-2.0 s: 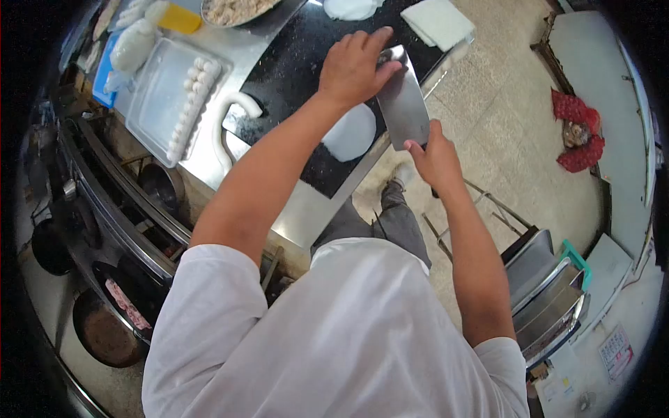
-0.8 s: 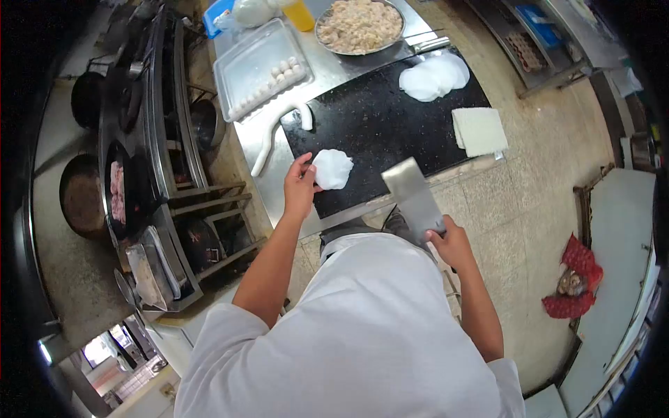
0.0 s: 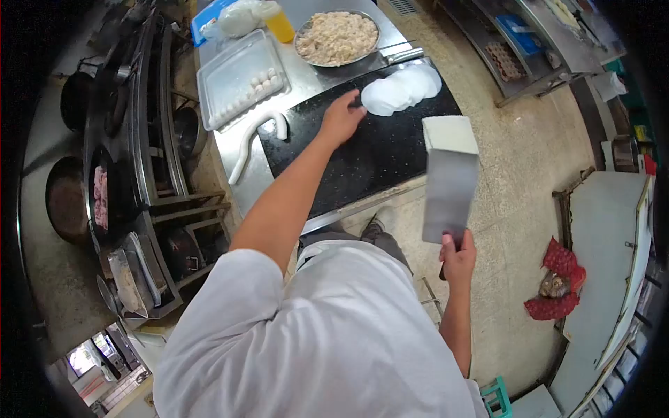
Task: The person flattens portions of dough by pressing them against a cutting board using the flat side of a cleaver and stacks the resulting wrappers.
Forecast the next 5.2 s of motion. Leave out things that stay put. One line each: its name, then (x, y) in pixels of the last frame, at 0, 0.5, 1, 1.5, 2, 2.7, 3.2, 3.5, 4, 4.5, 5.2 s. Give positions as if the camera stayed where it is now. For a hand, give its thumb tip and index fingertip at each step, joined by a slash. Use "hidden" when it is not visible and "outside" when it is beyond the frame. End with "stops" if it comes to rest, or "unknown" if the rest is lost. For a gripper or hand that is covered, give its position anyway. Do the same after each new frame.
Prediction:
steel cleaver with black handle: (450, 196) (411, 163) (276, 173) (394, 226) (408, 171) (332, 226) (330, 225) (351, 189) (356, 191) (362, 197) (375, 189)
long white dough rope: (251, 129) (236, 134) (236, 139) (250, 133) stops
white dough wrapper: hidden hidden (249, 160) hidden hidden hidden hidden (323, 189) stops
left hand: (363, 109)/(356, 92) (287, 134)/(277, 129) (264, 162)/(262, 155) (330, 208)/(338, 187) (359, 198)/(369, 166) (337, 234)/(364, 216) (335, 230)/(360, 213) (360, 194)/(384, 175) (368, 191)/(390, 170) (377, 194)/(398, 173) (394, 177)/(408, 149)
right hand: (441, 234)/(444, 235) (405, 196)/(407, 195) (294, 195)/(302, 196) (386, 268)/(393, 267) (403, 198)/(402, 209) (329, 252)/(347, 244) (327, 249)/(347, 241) (347, 213)/(373, 206) (355, 212)/(382, 203) (362, 216)/(388, 205) (368, 210)/(393, 206)

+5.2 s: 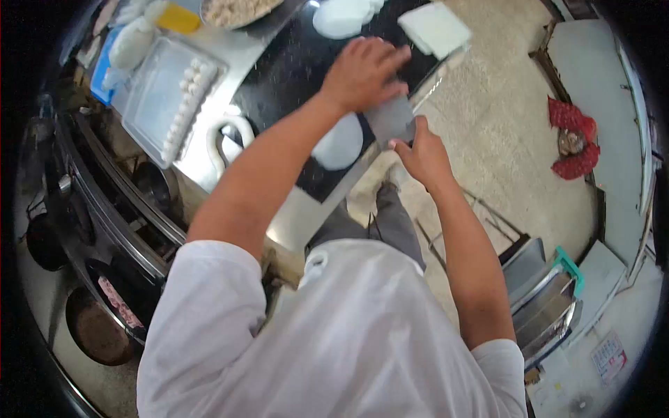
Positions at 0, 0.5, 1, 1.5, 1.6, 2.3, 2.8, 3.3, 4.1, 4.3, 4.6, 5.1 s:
steel cleaver with black handle: (389, 115) (385, 136) (355, 163) (473, 51) (449, 37) (266, 153) (451, 139) (388, 115) (361, 150) (357, 130) (368, 150) (376, 157)
white dough wrapper: (339, 143) (333, 136) (341, 116) (333, 20) stops
white dough wrapper: hidden hidden hidden hidden hidden (224, 161) hidden hidden (335, 144) stops
left hand: (405, 92)/(405, 54) (339, 132)/(334, 120) (328, 98)/(326, 83) (324, 88)/(309, 72) (291, 122)/(271, 115) (241, 148)/(232, 140) (360, 154)/(357, 125) (376, 134)/(367, 93) (379, 164)/(392, 128) (376, 128)/(387, 90) (387, 155)/(401, 123) (398, 163)/(411, 132)
right hand: (392, 142)/(415, 125) (404, 181)/(417, 173) (390, 183)/(391, 163) (471, 96)/(468, 99) (455, 72)/(452, 76) (313, 170)/(313, 164) (464, 185)/(464, 187) (405, 146)/(411, 154) (375, 179)/(394, 160) (371, 160)/(391, 140) (379, 179)/(400, 158) (385, 187)/(408, 165)

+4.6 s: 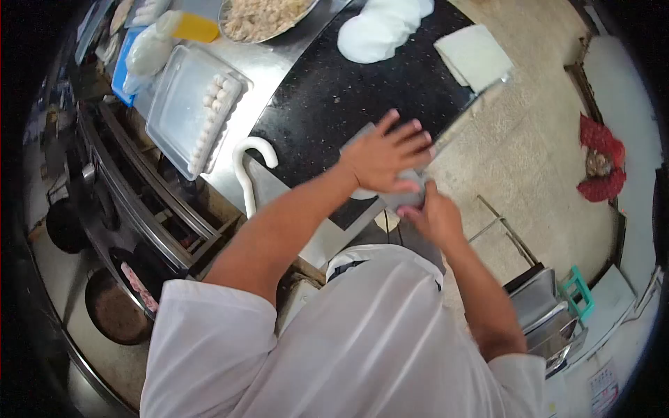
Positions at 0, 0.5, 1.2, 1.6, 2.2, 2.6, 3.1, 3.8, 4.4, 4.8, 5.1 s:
steel cleaver with black handle: (393, 183) (400, 189) (411, 155) (394, 230) (367, 195) (458, 134) (434, 111) (361, 197) (476, 81) (387, 199) (394, 173)
white dough wrapper: (363, 192) (363, 192) (363, 192) (357, 169) (353, 180) (356, 46) stops
left hand: (411, 193)/(429, 160) (421, 201)/(438, 169) (434, 158)/(444, 118) (389, 195)/(381, 177) (344, 145)/(343, 134) (336, 54)/(319, 40) (279, 157)/(266, 159) (284, 183)/(282, 187) (413, 169)/(413, 131) (406, 188)/(421, 157) (421, 154)/(428, 114)
right hand: (401, 212)/(424, 191) (407, 219)/(432, 197) (422, 181)/(443, 157) (407, 265)/(426, 251) (390, 210)/(398, 189) (490, 176)/(495, 169) (444, 154)/(446, 155) (397, 228)/(400, 219) (477, 111)/(473, 120) (398, 209)/(406, 196) (408, 194)/(421, 174)

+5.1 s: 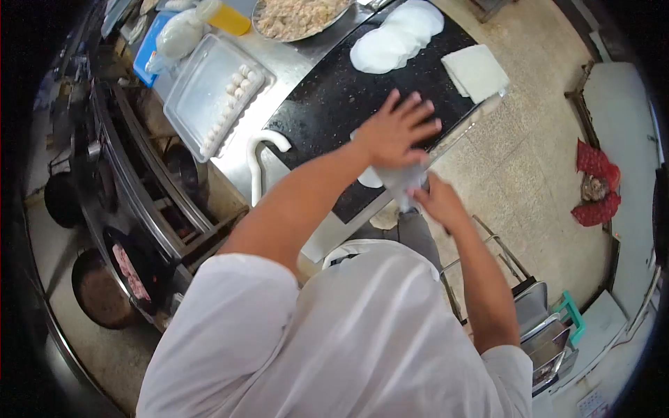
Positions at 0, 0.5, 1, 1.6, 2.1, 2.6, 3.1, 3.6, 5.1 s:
steel cleaver with black handle: (397, 172) (396, 165) (398, 162) (395, 196) (402, 183) (425, 146) (424, 166) (397, 181) (371, 187)
white dough wrapper: (370, 176) (370, 176) (370, 176) (370, 176) (370, 176) (370, 176) (380, 155) (382, 119) (366, 55)
left hand: (424, 154)/(432, 120) (415, 161)/(434, 134) (417, 151)/(429, 119) (415, 192)/(427, 160) (423, 175)/(436, 141) (446, 123)/(453, 88) (385, 157)/(380, 143) (369, 105)/(363, 89) (303, 166)/(295, 181)
right hand: (409, 193)/(422, 178) (401, 196)/(423, 173) (409, 187)/(430, 164) (402, 228)/(421, 207) (407, 209)/(426, 189) (421, 179)/(446, 163) (434, 212)/(446, 208) (431, 205)/(437, 192) (401, 222)/(404, 215)

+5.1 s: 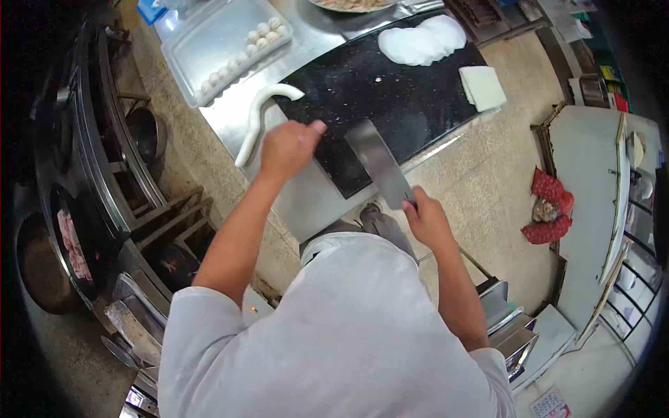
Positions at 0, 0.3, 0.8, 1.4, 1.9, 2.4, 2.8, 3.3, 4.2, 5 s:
steel cleaver with black handle: (379, 165) (499, 161) (423, 150) (388, 191) (388, 187) (391, 175) (414, 136) (424, 142) (387, 214) (424, 152)
white dough wrapper: hidden hidden hidden hidden hidden hidden (380, 148) (380, 148) (373, 158) (407, 66)
left hand: (320, 128)/(304, 145) (403, 167)/(410, 137) (423, 155)/(429, 121) (401, 192)/(420, 171) (406, 182)/(422, 160) (410, 168)/(426, 146) (431, 130)/(443, 107) (444, 136)/(455, 114) (405, 149)/(390, 139) (401, 49)/(395, 40)
right hand: (406, 202)/(409, 196) (491, 196)/(487, 195) (429, 181)/(432, 185) (392, 213)/(400, 199) (389, 211)/(403, 196) (392, 202)/(411, 185) (416, 162)/(435, 148) (424, 175)/(441, 157) (397, 247)/(414, 241) (450, 180)/(456, 174)

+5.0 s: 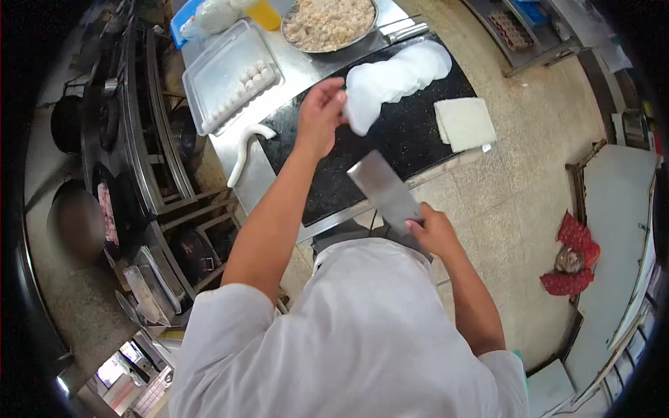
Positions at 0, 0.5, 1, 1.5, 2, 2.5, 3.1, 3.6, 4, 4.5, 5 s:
steel cleaver with black handle: (386, 192) (475, 133) (335, 187) (314, 198) (477, 160) (337, 220) (359, 201) (365, 197) (359, 216) (363, 222) (353, 220)
long white dough rope: (244, 145) (244, 156) (269, 131) stops
white dough wrapper: (361, 107) (361, 87) stops
white dough wrapper: hidden hidden hidden (262, 172) hidden hidden hidden (338, 172) stops
left hand: (341, 93)/(341, 83) (282, 130)/(265, 125) (281, 165)/(274, 157) (271, 168)/(270, 161) (372, 198)/(384, 169) (355, 223)/(377, 198) (365, 211)/(392, 194) (375, 206)/(398, 183) (369, 227)/(394, 207) (377, 234)/(401, 213) (365, 223)/(388, 199)
right hand: (409, 224)/(420, 218) (468, 164)/(464, 168) (354, 230)/(357, 224) (338, 235)/(341, 228) (457, 192)/(449, 193) (350, 234)/(361, 233) (356, 225)/(378, 220) (364, 226)/(390, 215) (359, 236)/(384, 223) (360, 241)/(386, 225) (351, 242)/(371, 229)

